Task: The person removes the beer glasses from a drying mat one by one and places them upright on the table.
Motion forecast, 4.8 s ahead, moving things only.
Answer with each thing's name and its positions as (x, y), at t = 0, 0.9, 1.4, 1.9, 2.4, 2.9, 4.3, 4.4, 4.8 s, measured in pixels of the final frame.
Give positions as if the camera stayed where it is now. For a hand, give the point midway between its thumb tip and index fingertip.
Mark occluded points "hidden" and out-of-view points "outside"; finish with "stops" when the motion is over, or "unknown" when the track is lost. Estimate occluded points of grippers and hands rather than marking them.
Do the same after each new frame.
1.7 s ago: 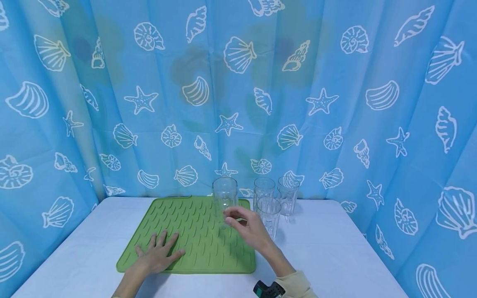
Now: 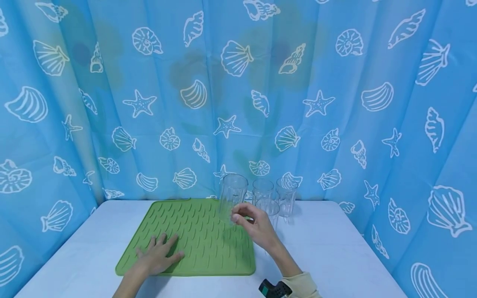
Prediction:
left hand: (187, 238) (198, 213) (206, 199) (214, 189) (221, 188) (223, 188) (217, 184) (218, 184) (221, 186)
right hand: (238, 212) (242, 209) (243, 207) (250, 200) (251, 199) (251, 198) (243, 206) (242, 206) (237, 210)

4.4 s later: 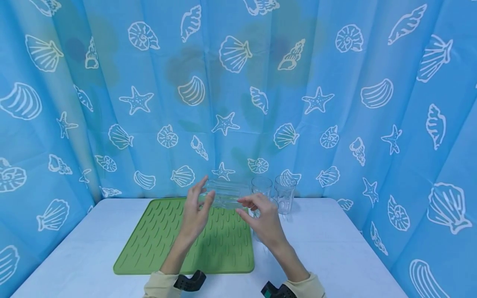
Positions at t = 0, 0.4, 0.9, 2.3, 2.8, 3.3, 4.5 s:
clear glass beer mug: (228, 194) (228, 196) (229, 198) (240, 184) (245, 183) (261, 186) (293, 190)
left hand: (216, 182) (220, 184) (221, 184) (218, 195) (203, 211) (194, 232) unknown
right hand: (241, 204) (236, 208) (235, 211) (245, 207) (250, 205) (265, 206) (295, 207)

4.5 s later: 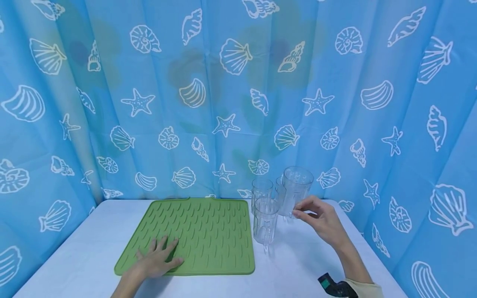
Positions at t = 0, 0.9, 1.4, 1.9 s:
clear glass beer mug: (294, 191) (293, 211) (291, 220) (291, 220)
right hand: (296, 208) (298, 225) (297, 230) (298, 232)

